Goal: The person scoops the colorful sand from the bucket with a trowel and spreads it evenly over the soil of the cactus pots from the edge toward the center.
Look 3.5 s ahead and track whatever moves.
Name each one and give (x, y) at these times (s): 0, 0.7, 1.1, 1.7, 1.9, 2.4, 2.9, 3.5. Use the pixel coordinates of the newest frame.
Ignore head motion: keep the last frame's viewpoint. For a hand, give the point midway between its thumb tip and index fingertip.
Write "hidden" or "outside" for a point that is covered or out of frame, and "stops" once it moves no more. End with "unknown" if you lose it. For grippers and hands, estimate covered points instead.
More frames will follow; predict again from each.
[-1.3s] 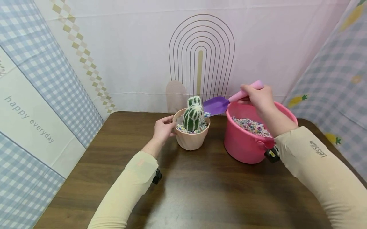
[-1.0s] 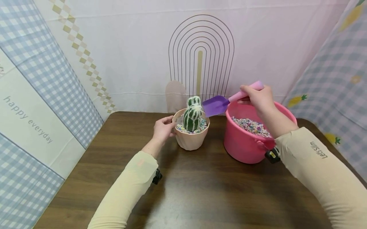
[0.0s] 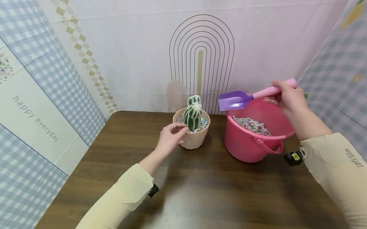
purple trowel with pink handle: (253, 97) (275, 103) (276, 117) (275, 127) (270, 126) (269, 124) (261, 120) (264, 110)
left hand: (189, 128) (232, 117) (232, 111) stops
right hand: (272, 83) (285, 91) (278, 109) (278, 113) (279, 112) (278, 109) (276, 105) (282, 99)

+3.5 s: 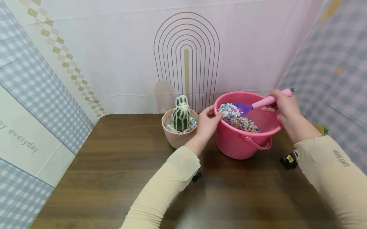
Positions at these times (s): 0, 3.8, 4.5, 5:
purple trowel with pink handle: (252, 106) (250, 104) (238, 102) (233, 103)
left hand: (219, 109) (167, 119) stops
right hand: (270, 94) (269, 92) (255, 91) (249, 89)

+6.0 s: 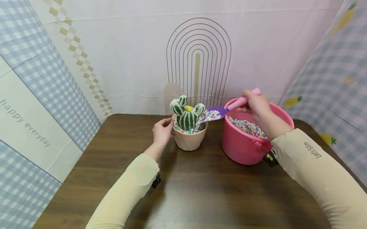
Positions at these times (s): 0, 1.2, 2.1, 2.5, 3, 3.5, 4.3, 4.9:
purple trowel with pink handle: (228, 109) (227, 108) (250, 102) (267, 101) (271, 107) (271, 121) (270, 129) (262, 123)
left hand: (175, 120) (175, 122) (184, 125) (213, 121) (230, 115) (229, 113) stops
right hand: (244, 95) (242, 93) (269, 88) (288, 86) (278, 96) (271, 112) (277, 116) (278, 109)

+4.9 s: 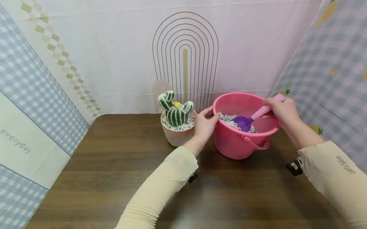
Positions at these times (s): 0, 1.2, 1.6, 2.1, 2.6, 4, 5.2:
purple trowel with pink handle: (252, 118) (255, 105) (259, 105) (260, 105) (256, 102) hidden (223, 103)
left hand: (219, 109) (218, 109) (218, 109) (211, 111) (168, 119) (164, 121) (163, 118)
right hand: (266, 104) (275, 95) (279, 95) (280, 95) (277, 93) unknown

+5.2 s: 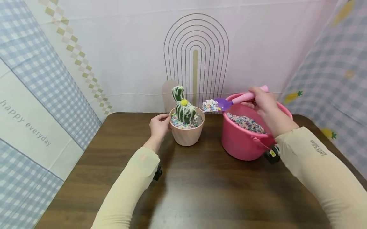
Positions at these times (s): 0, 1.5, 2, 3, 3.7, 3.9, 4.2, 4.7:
purple trowel with pink handle: (232, 102) (226, 102) (225, 101) (237, 91) (272, 96) (274, 102) (268, 116) (268, 118)
right hand: (246, 90) (243, 90) (240, 89) (253, 78) (286, 80) (282, 87) (278, 95) (280, 99)

